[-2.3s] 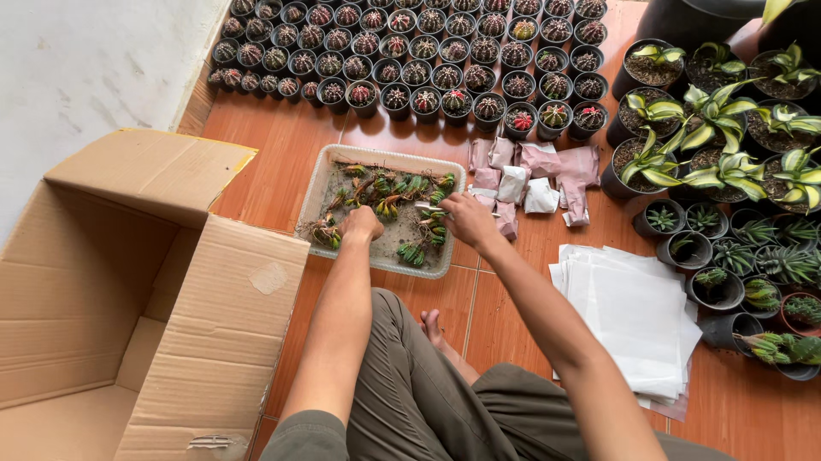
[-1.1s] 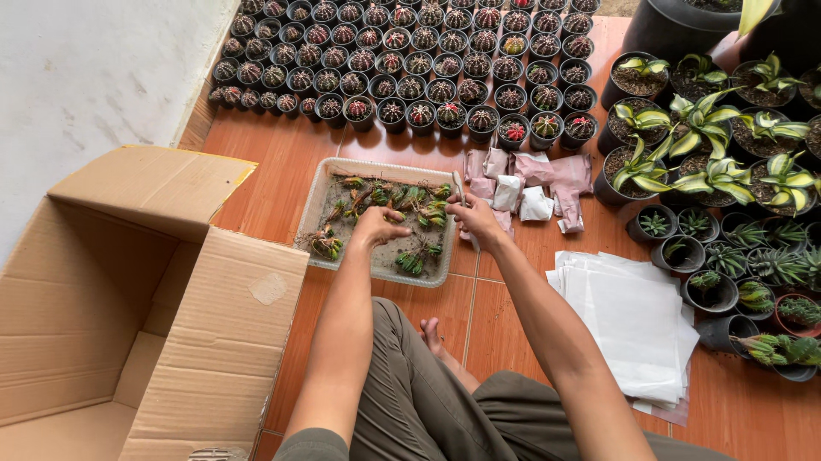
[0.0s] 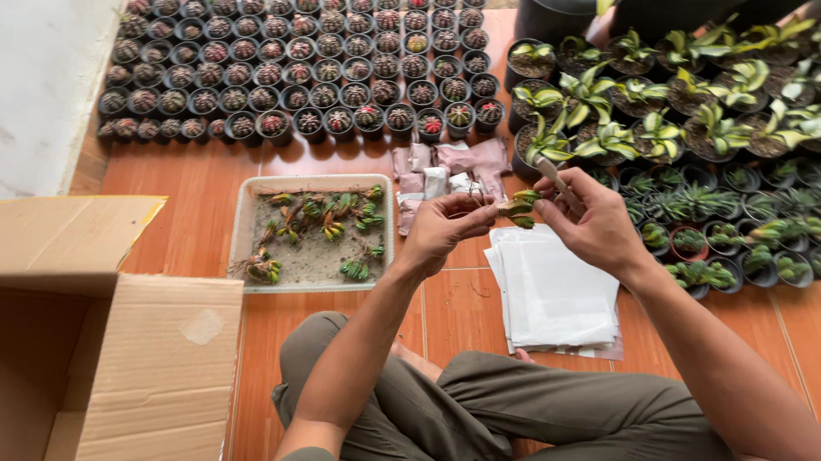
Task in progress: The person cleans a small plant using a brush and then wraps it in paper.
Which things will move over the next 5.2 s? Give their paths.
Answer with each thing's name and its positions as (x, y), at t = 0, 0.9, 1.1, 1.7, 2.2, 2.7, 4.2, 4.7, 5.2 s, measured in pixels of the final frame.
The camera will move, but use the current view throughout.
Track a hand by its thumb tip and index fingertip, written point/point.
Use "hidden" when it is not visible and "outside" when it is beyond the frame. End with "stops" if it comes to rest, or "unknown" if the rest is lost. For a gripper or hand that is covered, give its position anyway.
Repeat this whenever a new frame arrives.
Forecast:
small branched green cactus with bare roots: (516, 207) (553, 214) (555, 215) (565, 218) (574, 219) (578, 214) (581, 223) (580, 230) (587, 234)
white toothbrush: (562, 187) (578, 261) (605, 248) (620, 247) (602, 256) (597, 260) (610, 265) (633, 246) (610, 267)
left hand: (498, 209)/(492, 199) (528, 234)/(521, 226) (530, 238)/(522, 228) (537, 247)/(531, 238) (542, 259)/(541, 249) (540, 253)/(553, 246) (544, 259)/(561, 254) (566, 281)/(564, 260) (566, 270)/(567, 263)
right hand: (532, 204)/(536, 187) (587, 267)/(591, 259) (615, 251)/(618, 246) (638, 257)/(643, 250) (622, 264)/(626, 256) (621, 270)/(620, 267) (635, 271)/(638, 268) (656, 254)/(657, 249) (632, 273)/(634, 267)

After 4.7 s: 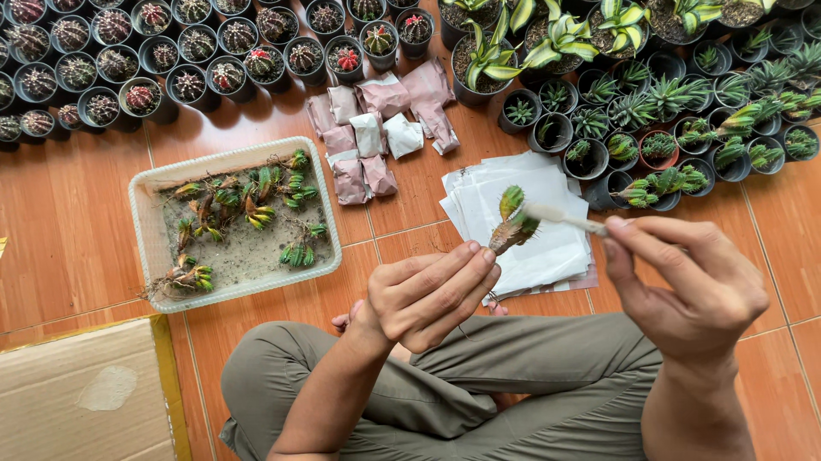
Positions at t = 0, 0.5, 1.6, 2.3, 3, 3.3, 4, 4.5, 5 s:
small branched green cactus with bare roots: (512, 224) (523, 226) (505, 191) (488, 188) (511, 201) (553, 224) (495, 196) (499, 202) (490, 205)
white toothbrush: (584, 224) (557, 259) (548, 220) (574, 214) (675, 196) (658, 199) (552, 223) (560, 228) (569, 208)
left hand: (501, 298)/(498, 267) (502, 279)/(502, 269) (472, 225)/(460, 222) (466, 227)/(457, 221) (480, 236)/(471, 213) (510, 250)/(512, 237) (482, 249)/(475, 240) (481, 243)/(479, 242) (478, 240)/(467, 245)
right hand: (613, 228)/(614, 222) (585, 259)/(587, 252) (571, 226)/(576, 216) (598, 221)/(604, 212) (595, 234)/(613, 178) (579, 238)/(579, 188) (576, 228)/(574, 213) (587, 227)/(585, 216) (593, 209)/(592, 199)

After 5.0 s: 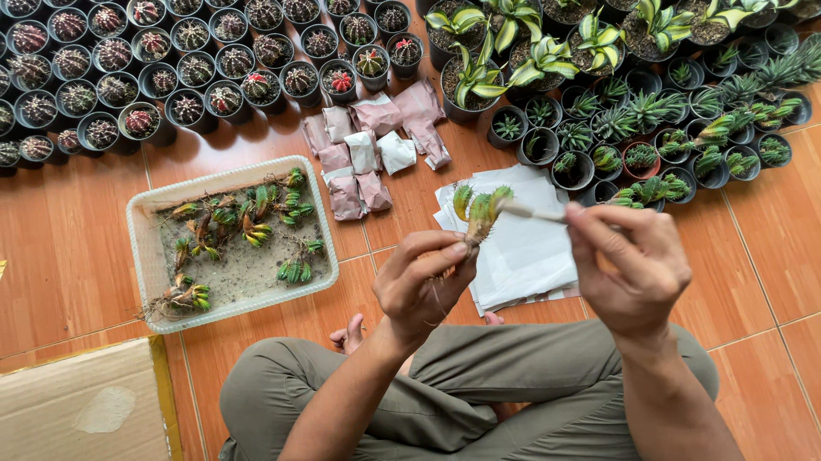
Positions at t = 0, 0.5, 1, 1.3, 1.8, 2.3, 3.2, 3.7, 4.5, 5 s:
small branched green cactus with bare roots: (480, 215) (478, 211) (487, 208) (488, 210) (479, 207) (480, 208) (507, 211) (486, 204) (491, 207) (500, 210)
white toothbrush: (554, 216) (548, 236) (527, 234) (511, 252) (552, 214) (572, 208) (536, 236) (513, 247) (588, 216) (620, 198)
left hand: (470, 248)/(460, 253) (469, 248)/(452, 253) (466, 243)/(452, 243) (462, 243)/(449, 241) (449, 239)/(441, 241) (447, 238)/(437, 244) (477, 250)/(487, 249) (461, 246)/(470, 242) (464, 247)/(465, 246) (468, 245)/(464, 246)
right hand: (576, 216)/(574, 207) (568, 236)/(567, 225) (551, 226)/(547, 228) (533, 243)/(525, 246) (572, 218)/(573, 206) (592, 214)/(594, 202) (559, 228)/(552, 232) (538, 242)/(537, 235) (618, 219)/(617, 210) (646, 205)/(649, 195)

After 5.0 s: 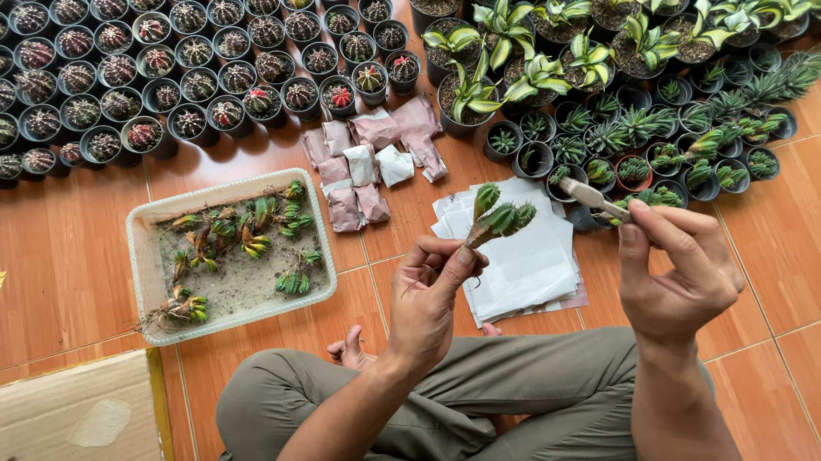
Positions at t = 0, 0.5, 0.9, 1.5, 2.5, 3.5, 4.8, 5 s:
small branched green cactus with bare roots: (496, 220) (491, 211) (496, 212) (530, 236) (501, 227) (504, 229) (494, 228) (503, 232)
white toothbrush: (612, 209) (518, 262) (595, 202) (639, 225) (541, 265) (535, 270) (603, 250) (539, 264)
left hand: (465, 254)/(461, 255) (466, 250)/(462, 237) (481, 263)/(474, 256) (497, 273)/(482, 260) (469, 258)/(459, 252) (476, 271)/(463, 274) (466, 286)/(470, 281) (465, 298)/(485, 286)
right hand: (637, 215)/(639, 205) (541, 252)/(537, 253) (597, 245)/(595, 196) (562, 255)/(565, 225) (566, 262)/(569, 252) (562, 269)/(564, 260) (630, 259)/(639, 240) (561, 270)/(562, 256)

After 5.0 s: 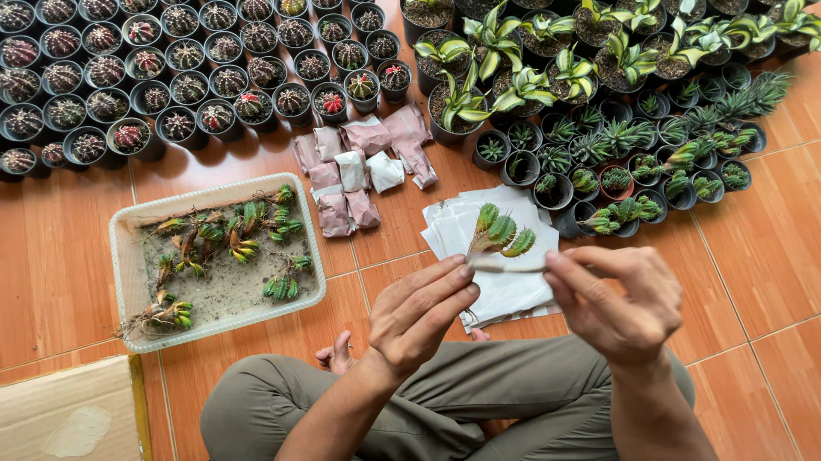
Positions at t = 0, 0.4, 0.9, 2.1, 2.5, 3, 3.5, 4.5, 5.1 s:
small branched green cactus with bare roots: (494, 234) (497, 240) (518, 240) (503, 234) (494, 236) (481, 229) (476, 233) (461, 219) (473, 232)
white toothbrush: (529, 266) (558, 241) (623, 238) (545, 270) (587, 228) (519, 266) (568, 232) (537, 266) (568, 249)
left hand: (458, 299)/(477, 287) (463, 301)/(479, 291) (497, 280)/(490, 259) (476, 271)/(473, 267) (471, 266)/(463, 256) (447, 251)/(445, 244) (444, 252)/(437, 245) (432, 250)/(426, 235) (444, 262)/(438, 245)
right hand: (550, 272)/(550, 259) (579, 244)/(590, 229) (561, 259)/(556, 228) (571, 264)/(568, 258) (611, 232)/(616, 221) (541, 259)/(539, 258) (587, 241)/(592, 226) (553, 264)/(559, 252) (585, 252)/(595, 237)

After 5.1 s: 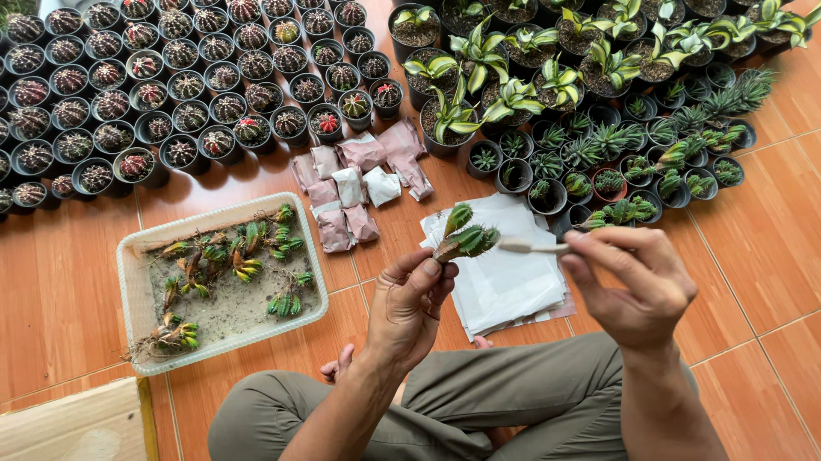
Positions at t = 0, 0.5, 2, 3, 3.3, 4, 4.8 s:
small branched green cactus with bare roots: (462, 238) (465, 236) (492, 270) (446, 215) (446, 199) (445, 207) (438, 223)
white toothbrush: (550, 248) (573, 229) (558, 269) (575, 240) (550, 239) (511, 232) (504, 230)
left hand: (435, 268)/(429, 252) (434, 263)/(431, 247) (462, 279)/(456, 266) (430, 233)/(430, 215) (437, 229)/(450, 222) (445, 241)/(450, 224) (458, 255)/(457, 236)
right hand: (567, 251)/(576, 236) (589, 237)/(597, 223) (577, 273)/(579, 259) (586, 242)/(587, 234) (562, 241)/(567, 226) (520, 234)/(525, 223) (512, 228)/(514, 222)

